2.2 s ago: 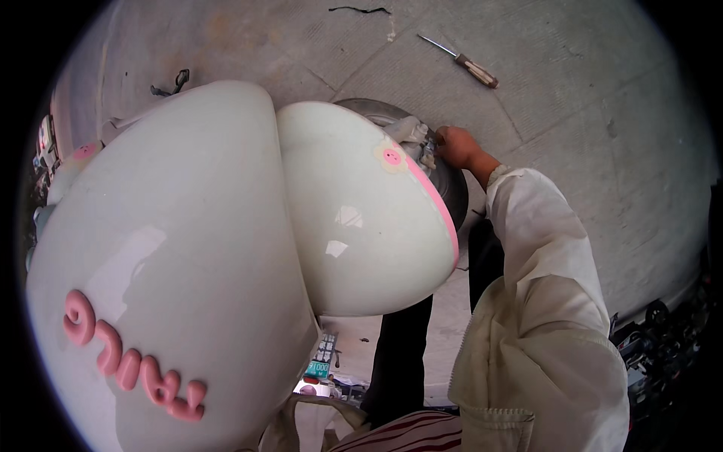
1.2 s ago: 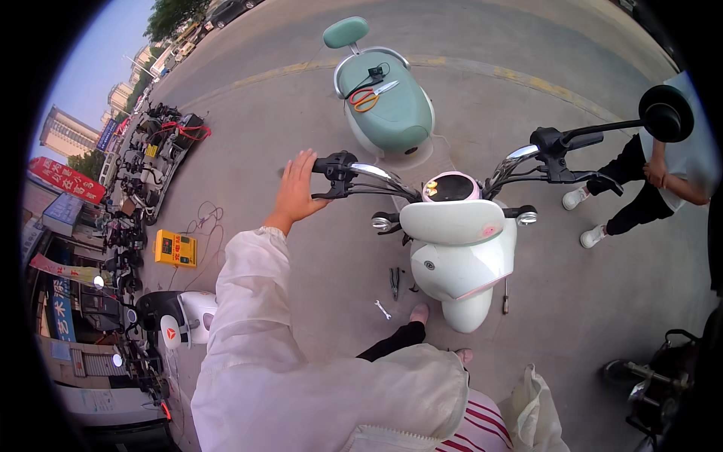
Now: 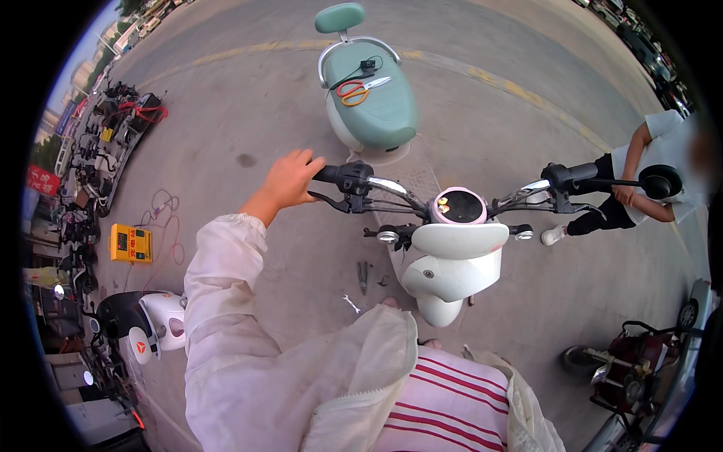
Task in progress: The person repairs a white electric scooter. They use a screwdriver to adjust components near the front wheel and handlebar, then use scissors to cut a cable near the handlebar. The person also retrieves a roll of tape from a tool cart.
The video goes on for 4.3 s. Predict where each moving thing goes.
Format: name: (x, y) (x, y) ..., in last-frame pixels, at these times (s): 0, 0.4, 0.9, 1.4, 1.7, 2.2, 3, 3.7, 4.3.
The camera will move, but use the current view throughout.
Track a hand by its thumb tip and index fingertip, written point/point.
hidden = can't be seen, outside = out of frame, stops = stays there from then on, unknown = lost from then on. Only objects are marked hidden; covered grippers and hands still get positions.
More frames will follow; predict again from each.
brake lever with round mirror: hidden hidden hidden hidden hidden hidden (397, 304) (358, 276) (422, 312)
white electric scooter with green seat: (454, 237) (454, 237) (454, 237) (457, 243) (460, 250) (452, 222) stops
left hand: (317, 200)/(321, 163) (312, 199)/(323, 161) (339, 200)/(335, 164) (378, 246)/(346, 222) (377, 250)/(349, 236) (394, 242)/(385, 230) (385, 278)/(385, 257) (378, 267)/(365, 255) (409, 289)/(412, 265)
right hand: (488, 358)/(489, 361) (485, 359)/(485, 361) (522, 311)/(520, 308) (481, 256)/(481, 246) (459, 239)/(460, 222) (466, 316)/(462, 311) (421, 279)/(418, 269) (368, 280)/(361, 285) (506, 281)/(504, 281)

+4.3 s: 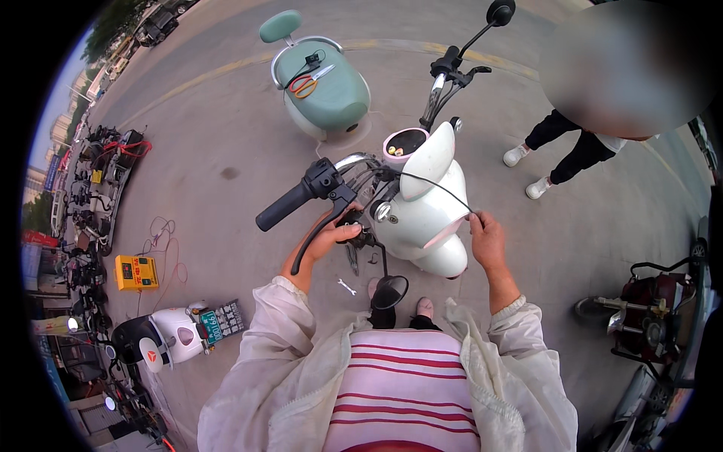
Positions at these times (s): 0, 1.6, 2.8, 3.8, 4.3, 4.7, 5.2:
left hand: (359, 229)/(363, 210) (284, 444)/(287, 440) outside outside unknown
right hand: (470, 216)/(470, 217) (421, 251)/(421, 242) (196, 364)/(200, 362) unknown

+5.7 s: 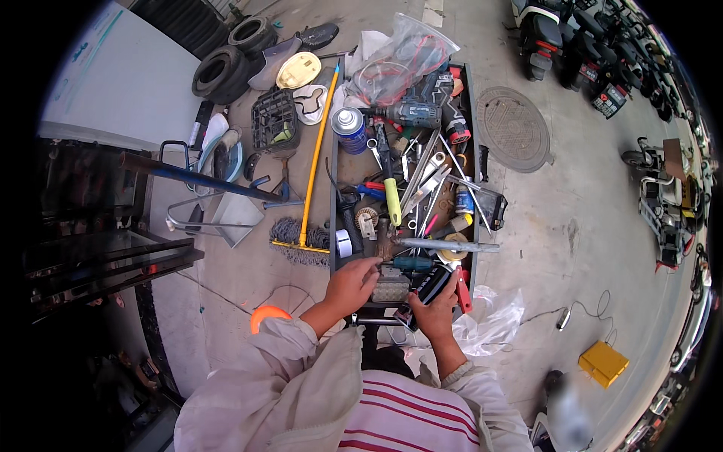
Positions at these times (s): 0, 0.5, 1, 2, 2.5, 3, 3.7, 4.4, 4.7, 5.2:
roll of black tape: hidden hidden hidden (438, 236) outside outside outside outside outside outside
black spray can: (427, 294) (437, 312) (474, 329) (450, 291) hidden hidden hidden hidden hidden hidden
tool with yellow-green handle: (392, 197) (387, 194) (366, 191) (376, 193) (376, 193) hidden hidden hidden hidden hidden
left hand: (377, 277)/(379, 261) (393, 223)/(392, 186) (365, 216)/(358, 179) (420, 246)/(427, 232) (508, 449)/(517, 436) outside outside outside outside outside
right hand: (414, 296)/(461, 272) (427, 312)/(463, 286) (471, 336)/(493, 308) (420, 296)/(453, 272) outside/(525, 447) outside outside outside outside outside

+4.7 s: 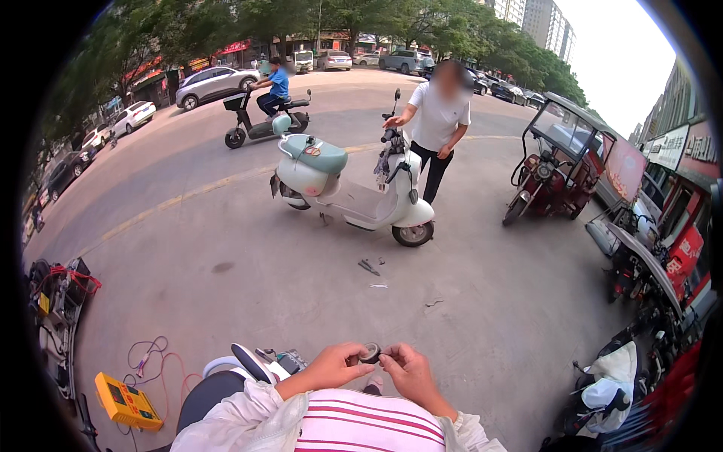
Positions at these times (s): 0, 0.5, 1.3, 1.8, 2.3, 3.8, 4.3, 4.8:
orange-handled scissors: (313, 151) (313, 151) (313, 151) (313, 151) (311, 165) (414, 166) (416, 159) (428, 161)
roll of black tape: (369, 354) (320, 239) (311, 163) (326, 158) stops
white electric scooter with green seat: (373, 198) (373, 198) (387, 176) (395, 178) (392, 169) stops
left hand: (370, 371)/(364, 360) (324, 258)/(322, 258) (312, 170)/(313, 168) (328, 166)/(328, 160) (309, 178)/(307, 169) (383, 151)/(386, 148) stops
right hand: (380, 362)/(383, 356) (332, 245)/(332, 248) (395, 151)/(412, 150) (406, 154)/(418, 147) (353, 159)/(364, 155) (408, 187)/(410, 188) (408, 177)/(410, 177) (422, 179)/(422, 179)

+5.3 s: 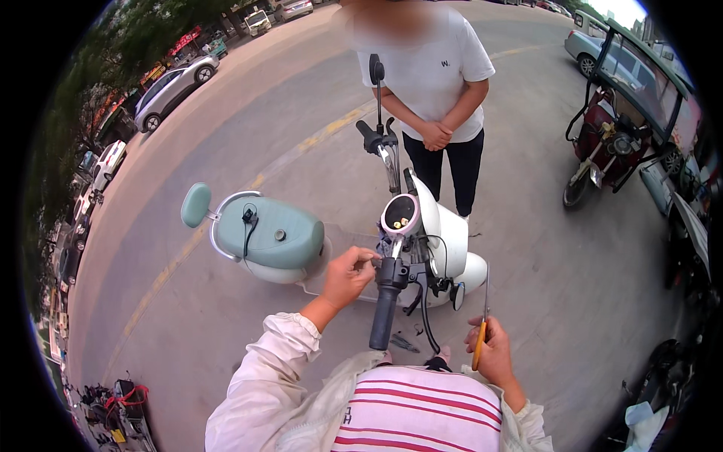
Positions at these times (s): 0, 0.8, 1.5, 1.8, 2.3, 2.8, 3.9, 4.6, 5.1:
orange-handled scissors: (483, 322) (468, 322) (480, 320) (493, 295) (502, 282) (497, 267) (466, 282) (469, 282) (489, 281)
brake lever with round mirror: (446, 288) (446, 288) (446, 288) (447, 286) (464, 306) (462, 305) (461, 308) (460, 310) (463, 294)
left hand: (367, 261)/(367, 259) (311, 278)/(308, 283) (398, 310)/(387, 295) (439, 295)/(425, 273) (436, 302)/(431, 285) (423, 296)/(423, 277) (422, 296)/(428, 280) (425, 296)/(433, 282) (417, 289)/(426, 277)
right hand: (472, 334)/(471, 324) (458, 332)/(460, 327) (467, 334)/(483, 329) (479, 313)/(496, 305) (490, 295)/(497, 297) (486, 274)/(496, 291) (451, 303)/(455, 295) (451, 302)/(452, 300) (472, 307)/(474, 303)

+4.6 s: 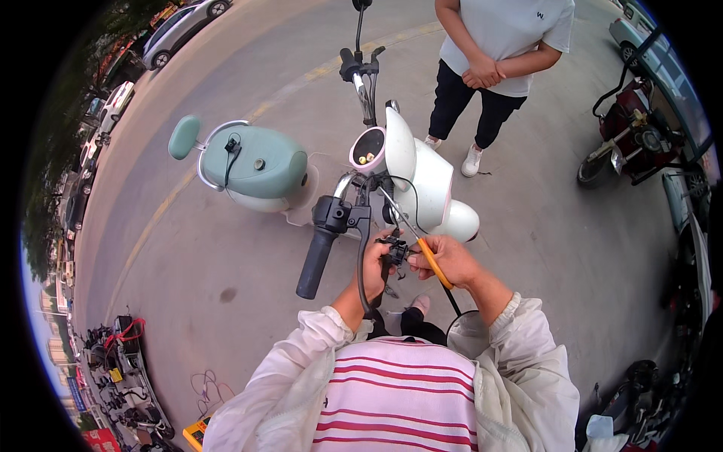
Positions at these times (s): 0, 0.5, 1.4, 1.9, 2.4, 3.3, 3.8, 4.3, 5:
orange-handled scissors: (420, 241) (444, 247) (436, 236) (410, 222) (405, 222) (406, 234) (403, 233) (417, 271) (363, 319)
brake lever with round mirror: (416, 269) (422, 252) (405, 269) (392, 271) (391, 273) (393, 271) (391, 275) (364, 288) (245, 367)
left hand: (384, 245)/(397, 230) (376, 236)/(391, 224) (367, 250)/(375, 226) (355, 250)/(361, 229) (359, 254)/(363, 228) (361, 255)/(367, 232) (360, 260)/(368, 233) (328, 273)/(334, 256) (222, 392)/(228, 380)
right hand: (409, 258)/(413, 255) (432, 268)/(437, 264) (430, 234)/(445, 265) (396, 212)/(420, 244) (391, 214)/(411, 248) (393, 224)/(415, 256) (392, 225)/(412, 255) (402, 278)/(421, 278) (369, 329)/(377, 321)

